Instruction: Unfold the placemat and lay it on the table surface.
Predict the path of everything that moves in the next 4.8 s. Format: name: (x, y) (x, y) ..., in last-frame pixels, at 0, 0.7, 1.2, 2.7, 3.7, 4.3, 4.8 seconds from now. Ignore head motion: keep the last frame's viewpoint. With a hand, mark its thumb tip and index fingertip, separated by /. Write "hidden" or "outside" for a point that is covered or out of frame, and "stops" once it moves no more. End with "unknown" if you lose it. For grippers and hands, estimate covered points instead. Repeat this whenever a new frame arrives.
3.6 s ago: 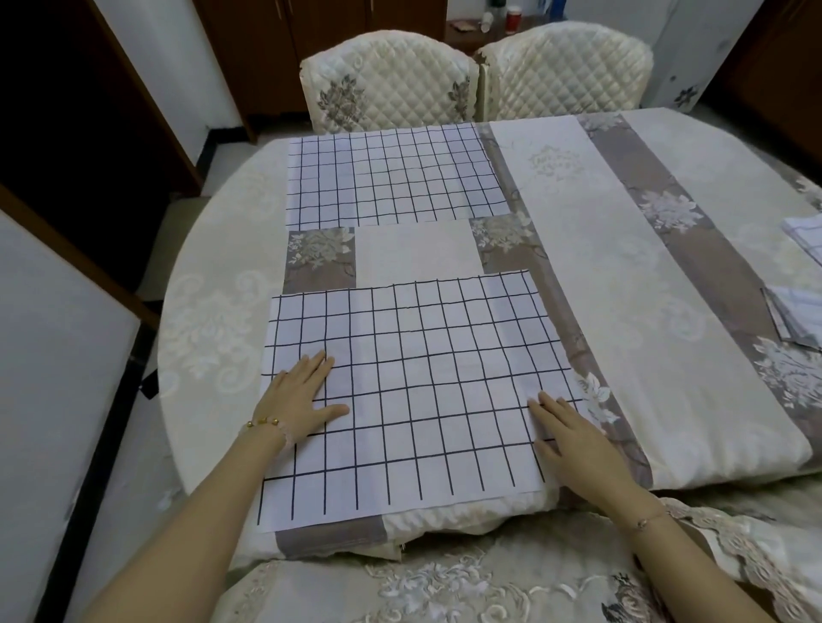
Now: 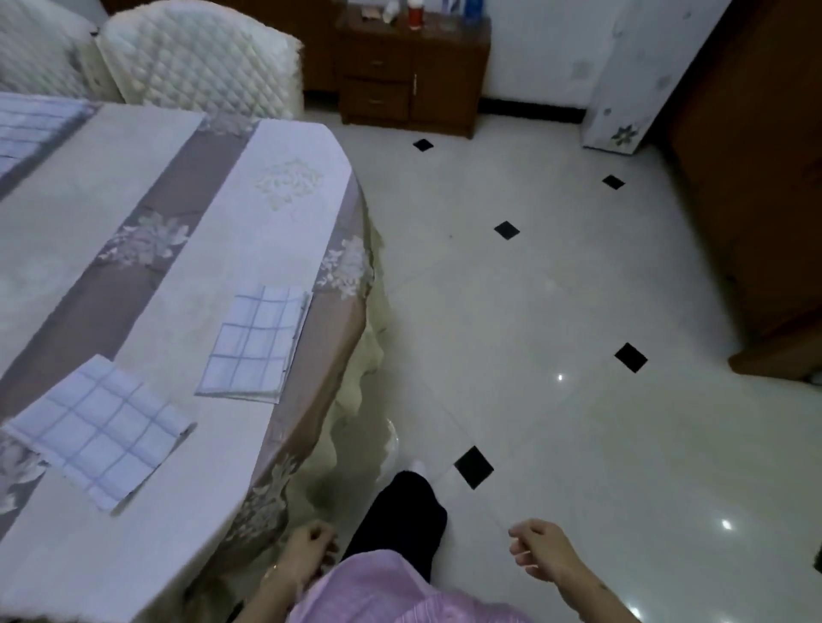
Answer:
white grid-pattern placemat: (256, 343) (256, 343) (256, 343) (276, 257) (292, 324) (291, 311) (322, 294)

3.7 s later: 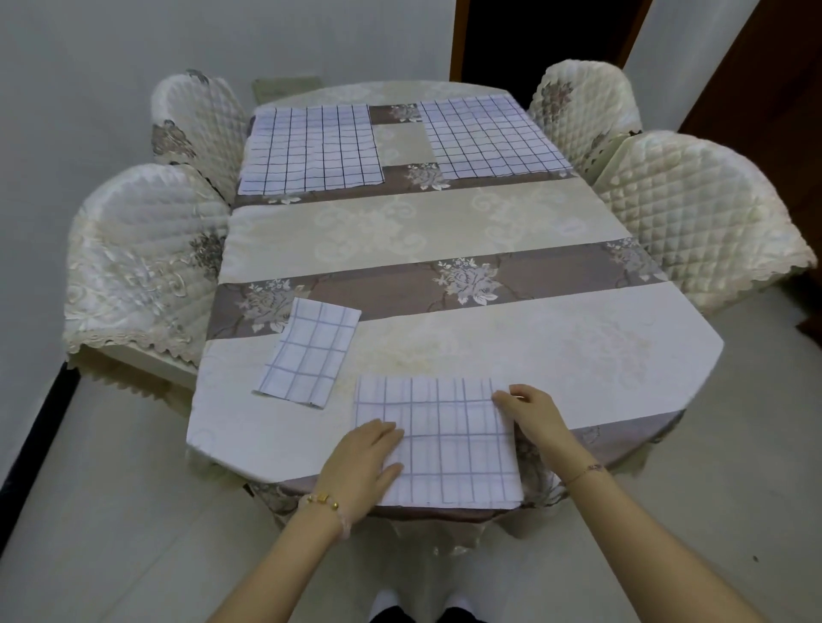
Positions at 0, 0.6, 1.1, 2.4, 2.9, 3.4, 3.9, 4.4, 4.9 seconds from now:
white grid-pattern placemat: (439, 441) (442, 440) (465, 471) (450, 461) (437, 406) (442, 377) (415, 348) (424, 370) (419, 428)
left hand: (400, 469)/(398, 457) (462, 474)/(449, 423) (468, 454)/(461, 463) (410, 387)/(417, 398) (329, 351)/(335, 354) (320, 327)/(325, 334) (385, 325)/(390, 341) (294, 338)/(297, 345) (268, 527)/(269, 496)
right hand: (494, 393)/(503, 412) (502, 465)/(497, 454) (497, 435)/(480, 446) (498, 405)/(486, 409) (550, 358)/(536, 365) (564, 311)/(555, 312) (452, 317)/(434, 322) (527, 353)/(505, 361) (559, 497)/(559, 476)

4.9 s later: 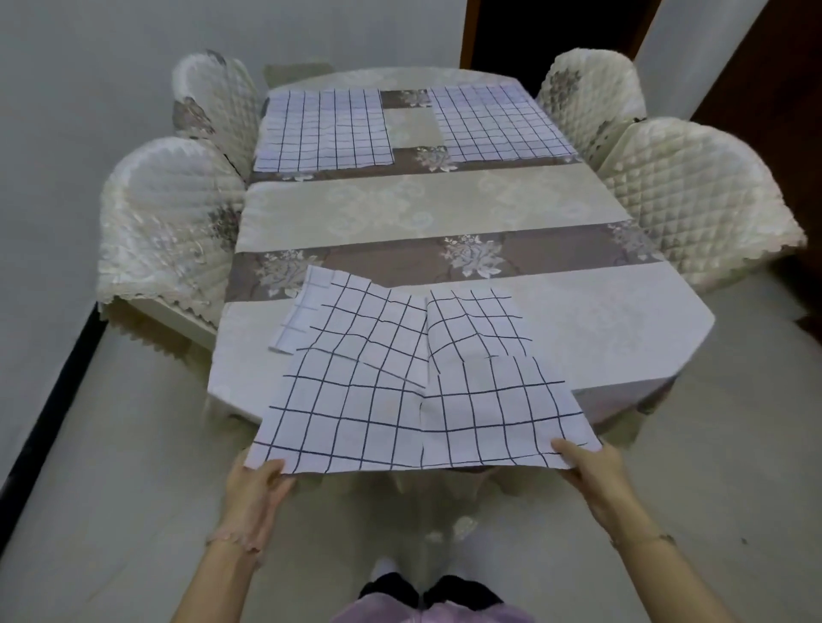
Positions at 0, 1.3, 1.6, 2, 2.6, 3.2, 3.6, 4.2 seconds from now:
white grid-pattern placemat: (424, 385) (524, 393) (631, 526) outside outside outside outside (767, 131)
left hand: (284, 465)/(284, 439) (363, 337)/(369, 340) (507, 410)/(509, 410) (679, 509)/(674, 516) outside outside outside (794, 160)/(812, 151)
right hand: (552, 448)/(552, 431) (723, 438)/(716, 432) outside outside outside outside outside (725, 54)/(731, 56)

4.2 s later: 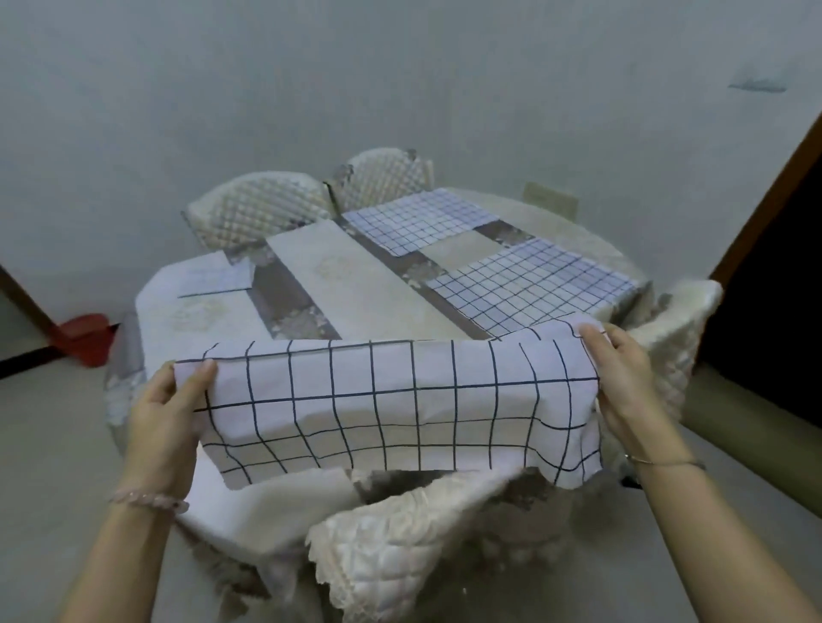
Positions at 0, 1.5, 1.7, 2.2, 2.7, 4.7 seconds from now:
white grid-pattern placemat: (401, 401) (369, 389) (369, 388) (366, 382) stops
left hand: (212, 360)/(217, 364) (272, 430)/(250, 430) (270, 437)/(239, 434) (310, 396)/(299, 382) (299, 395)/(284, 382) unknown
right hand: (580, 325)/(574, 331) (454, 341)/(454, 327) (453, 340)/(453, 326) (450, 365)/(438, 354) (452, 365)/(440, 359) unknown

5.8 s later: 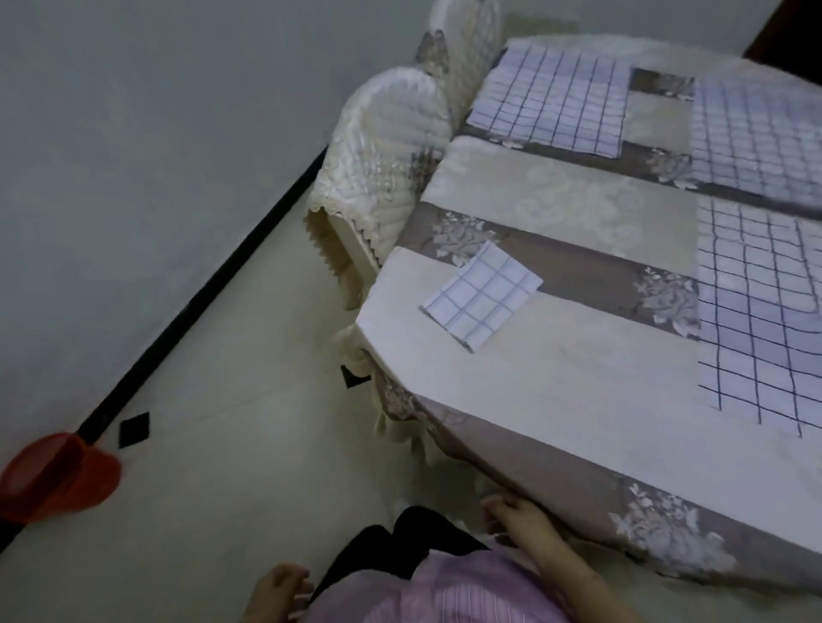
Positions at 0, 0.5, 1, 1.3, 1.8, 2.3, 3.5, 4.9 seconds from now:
white grid-pattern placemat: (482, 295) (482, 295) (477, 294) (492, 300) (481, 335) (478, 320) (456, 346) (496, 285)
left hand: (305, 581)/(309, 588) (369, 328)/(379, 324) (395, 321)/(394, 335) (394, 322)/(396, 333) (451, 266)/(470, 283) (472, 274)/(466, 282) (421, 264)/(410, 277) (472, 245)/(478, 239)
right hand: (491, 508)/(482, 515) (471, 406)/(462, 403) (490, 311)/(503, 323) (512, 313)/(516, 311) (515, 334)/(515, 331) (508, 290)/(506, 299) (515, 368)/(523, 363) (552, 291)/(551, 286)

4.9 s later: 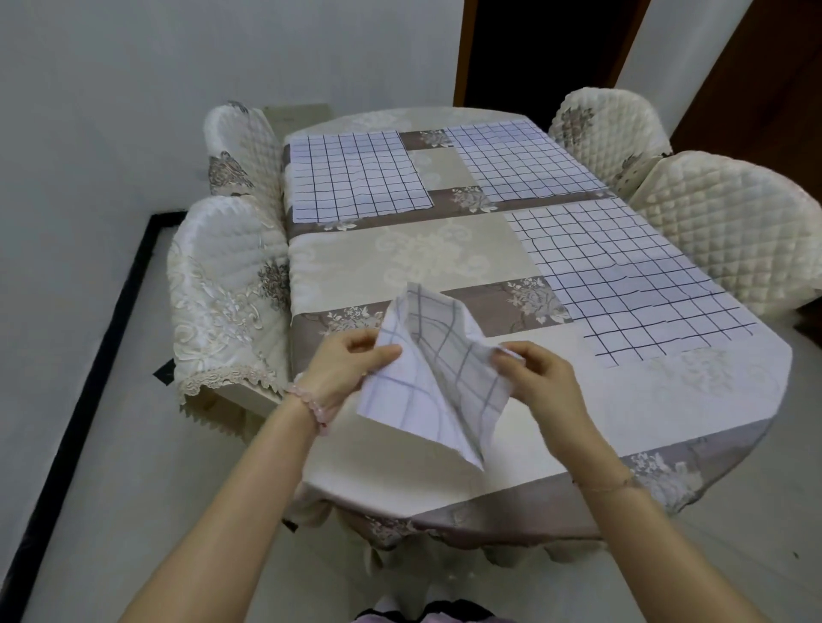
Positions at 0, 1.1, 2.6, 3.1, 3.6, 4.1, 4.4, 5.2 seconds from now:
white grid-pattern placemat: (434, 372) (425, 422) (438, 423) (433, 460) (277, 503) outside outside (12, 269)
left hand: (399, 352)/(402, 344) (397, 447)/(390, 437) (329, 321)/(327, 332) (298, 434)/(297, 435) (77, 578)/(94, 572) outside outside outside
right hand: (490, 359)/(489, 356) (527, 423)/(520, 417) (542, 324)/(542, 325) (572, 456)/(577, 456) (401, 439)/(418, 455) (178, 560)/(191, 573) (94, 498)/(96, 516) (114, 227)/(126, 241)

